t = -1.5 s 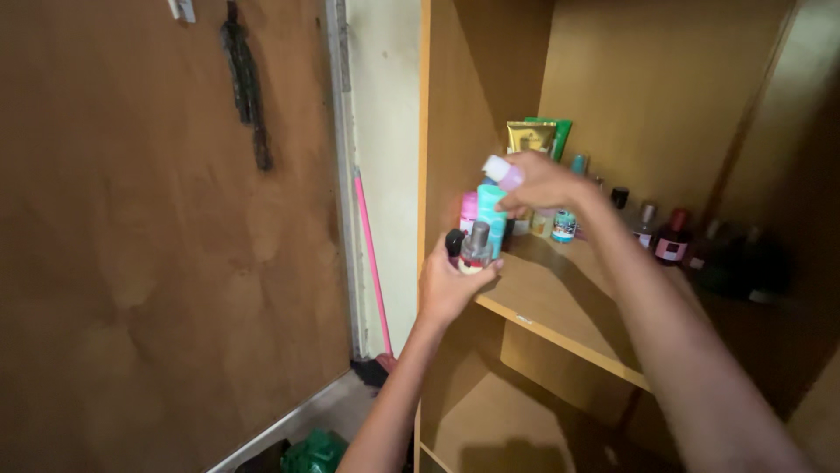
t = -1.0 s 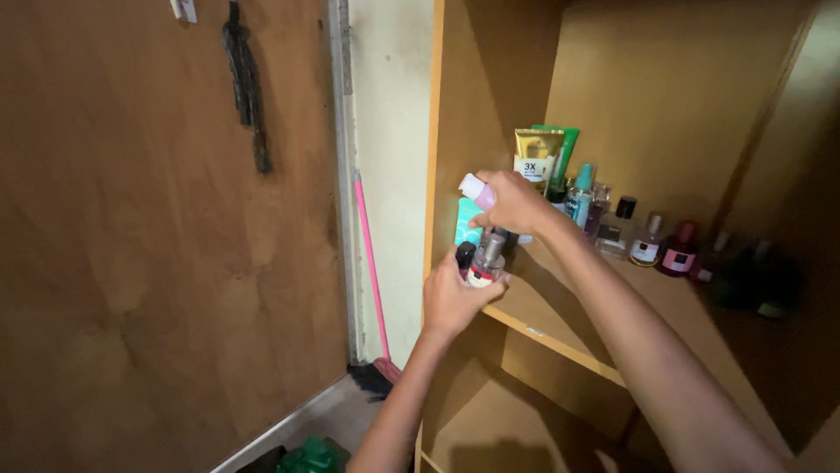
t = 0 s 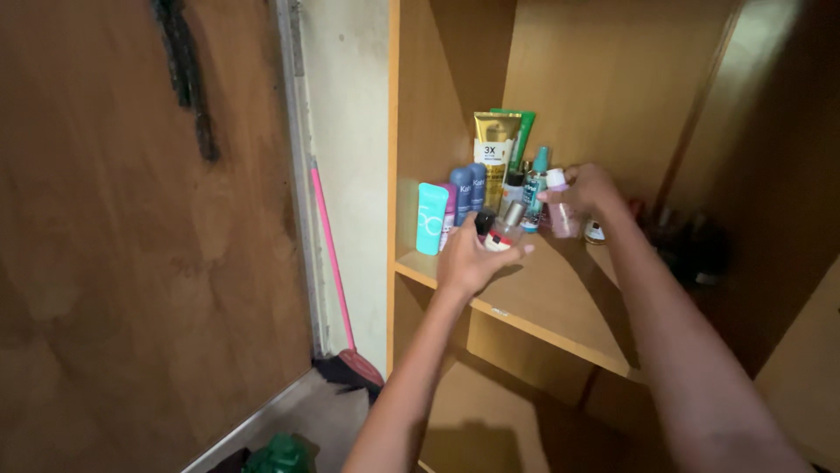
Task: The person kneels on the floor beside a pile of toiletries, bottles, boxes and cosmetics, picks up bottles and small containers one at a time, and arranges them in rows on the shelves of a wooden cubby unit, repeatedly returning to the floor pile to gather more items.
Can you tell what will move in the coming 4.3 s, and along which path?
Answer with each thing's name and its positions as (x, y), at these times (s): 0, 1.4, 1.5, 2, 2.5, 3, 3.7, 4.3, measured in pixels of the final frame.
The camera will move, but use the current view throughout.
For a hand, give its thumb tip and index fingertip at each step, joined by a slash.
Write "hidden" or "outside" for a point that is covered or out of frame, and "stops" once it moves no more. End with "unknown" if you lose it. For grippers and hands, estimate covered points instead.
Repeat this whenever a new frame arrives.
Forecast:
clear perfume bottle with silver cap: (504, 230) (592, 241) (601, 237) (617, 237) (608, 231) (601, 229) stops
pink nail polish with black cap: (483, 227) (513, 234) (516, 238) (526, 246) (535, 248) (557, 249) (570, 253) (620, 241)
left hand: (528, 252)/(494, 225) (526, 241)/(513, 233) (528, 243)/(519, 228) (539, 253)/(541, 239) (536, 265)/(535, 243) (559, 267)/(559, 249) (564, 271)/(557, 248) (562, 263)/(554, 253)
right hand: (533, 198)/(548, 190) (577, 252)/(575, 239) (584, 250)/(582, 234) (598, 248)/(592, 222) (588, 242)/(590, 204) (585, 237)/(592, 209) (557, 244)/(556, 236) (612, 245)/(610, 217)

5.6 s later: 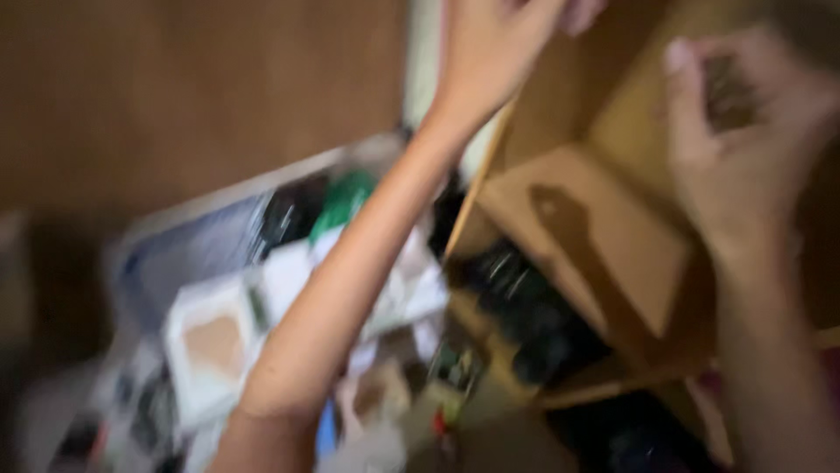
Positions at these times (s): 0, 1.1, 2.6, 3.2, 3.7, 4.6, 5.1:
white bottle with red cap: hidden outside (354, 457) (344, 455) stops
left hand: outside/(567, 18) outside outside outside outside outside outside
right hand: (682, 73)/(671, 75) outside (353, 455)/(356, 428) (367, 452)/(373, 430) outside outside outside

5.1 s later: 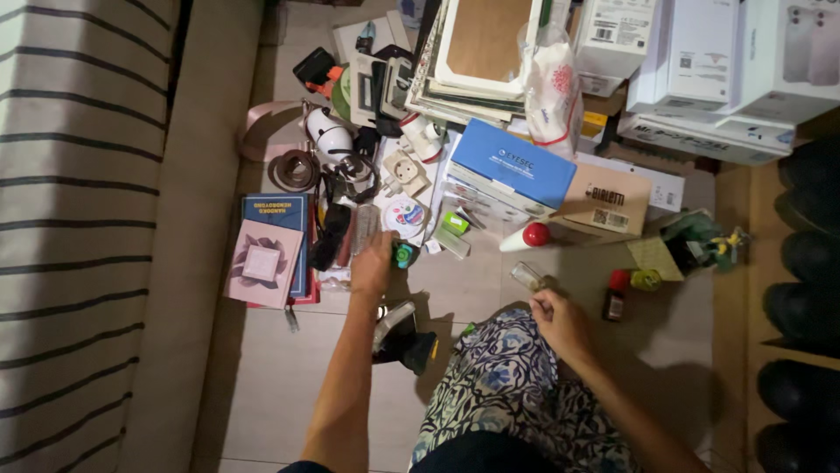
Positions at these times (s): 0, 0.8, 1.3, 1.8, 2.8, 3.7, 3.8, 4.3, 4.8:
white bottle with red cap: (525, 238) (525, 239) (534, 264) (572, 256) (526, 256) hidden hidden hidden hidden
grey-blue nail polish with black cap: hidden (429, 231) (449, 226) (508, 240) (485, 258) hidden hidden hidden hidden
dark red nail polish with black cap: hidden (456, 233) (464, 229) (523, 246) (496, 268) hidden hidden hidden hidden
left hand: (384, 252)/(391, 237) (458, 242)/(437, 232) (464, 230)/(468, 221) (545, 263)/(535, 245) (520, 282)/(500, 259) unknown
right hand: (532, 304)/(536, 301) (506, 236)/(535, 226) (532, 269)/(547, 252) (570, 252)/(576, 226) (525, 291)/(538, 265) outside unknown

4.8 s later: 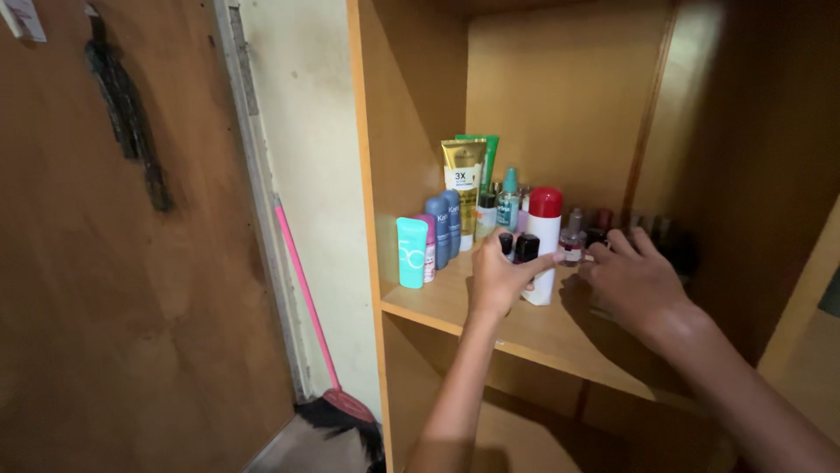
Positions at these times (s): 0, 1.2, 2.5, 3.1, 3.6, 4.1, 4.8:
white bottle with red cap: (541, 246) (506, 218) (505, 234) (504, 221) (482, 211) (456, 201) (457, 203)
clear glass bottle with black cap: (601, 302) (593, 284) (593, 284) (593, 284) hidden hidden (613, 282)
grey-blue nail polish with black cap: (505, 246) (481, 257) stops
dark red nail polish with black cap: (526, 251) (495, 262) (488, 260) stops
left hand: (560, 257)/(529, 251) (513, 269)/(500, 263) (508, 267)/(494, 250) (507, 268)/(496, 252) (506, 272)/(496, 253) (505, 266)/(487, 243) (505, 266)/(491, 259)
right hand: (603, 284)/(587, 268) (497, 240)/(506, 201) (454, 223)/(468, 201) (496, 200)/(486, 185) (463, 182)/(484, 170) (447, 185)/(476, 194) (603, 289)/(607, 255)

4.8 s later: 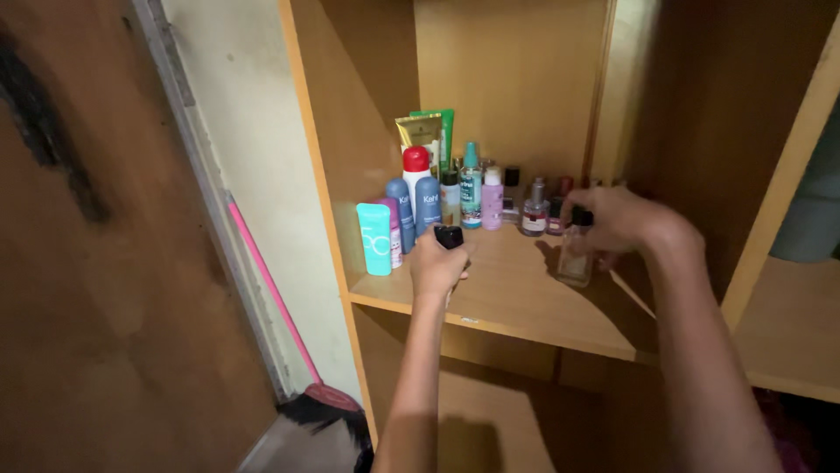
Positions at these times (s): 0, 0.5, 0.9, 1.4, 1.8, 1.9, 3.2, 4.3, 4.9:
clear glass bottle with black cap: (576, 250) (470, 215) (451, 205) stops
grey-blue nail polish with black cap: (441, 235) (441, 235) (440, 233) (459, 235) (520, 232) (522, 233) (553, 238) stops
dark red nail polish with black cap: (453, 238) (452, 237) (451, 237) (473, 243) (533, 239) (535, 240) (580, 229) (582, 227) (573, 222)
left hand: (471, 243)/(457, 238) (474, 239)/(459, 231) (470, 239)/(457, 234) (501, 254)/(487, 235) (556, 261)/(548, 246) (558, 263)/(554, 239) (566, 252)/(566, 220) (560, 243)/(559, 224) (559, 239)/(563, 208)
right hand: (567, 256)/(568, 222) (465, 205)/(485, 204) (439, 194)/(457, 193) (493, 215)/(504, 206) (527, 249)/(536, 229) (527, 248)/(544, 231) (585, 237)/(586, 205) (587, 222)/(588, 196) (586, 196)/(586, 192)

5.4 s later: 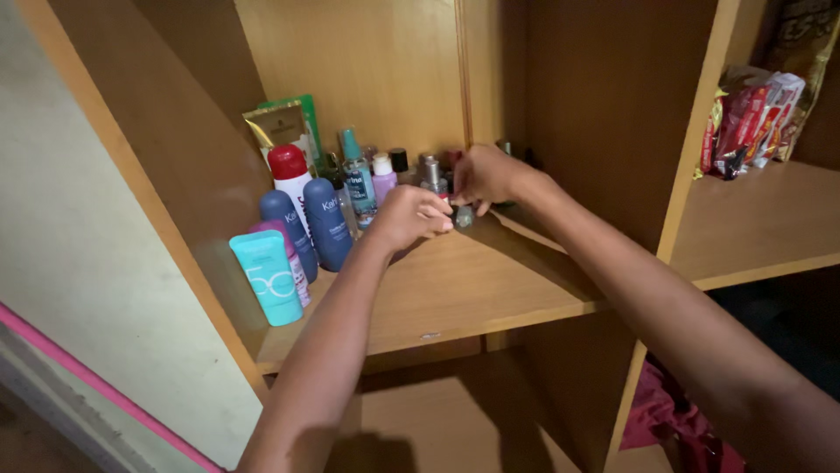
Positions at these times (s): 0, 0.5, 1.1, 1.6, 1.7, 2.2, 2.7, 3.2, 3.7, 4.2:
grey-blue nail polish with black cap: (463, 213) (476, 221) (491, 193) (445, 217) (425, 217) (411, 203) hidden hidden hidden hidden
left hand: (465, 219)/(466, 205) (452, 212)/(442, 211) (438, 218)/(430, 212) (408, 206)/(398, 207) (413, 216)/(408, 225) (409, 218)/(409, 226) (426, 222)/(419, 221) (410, 387)/(393, 356) outside outside
right hand: (452, 203)/(459, 196) (462, 219)/(478, 219) (495, 195)/(497, 182) (450, 213)/(440, 200) (437, 207)/(422, 202) (416, 186)/(401, 170) (488, 266)/(501, 257) (436, 294)/(443, 271) outside outside

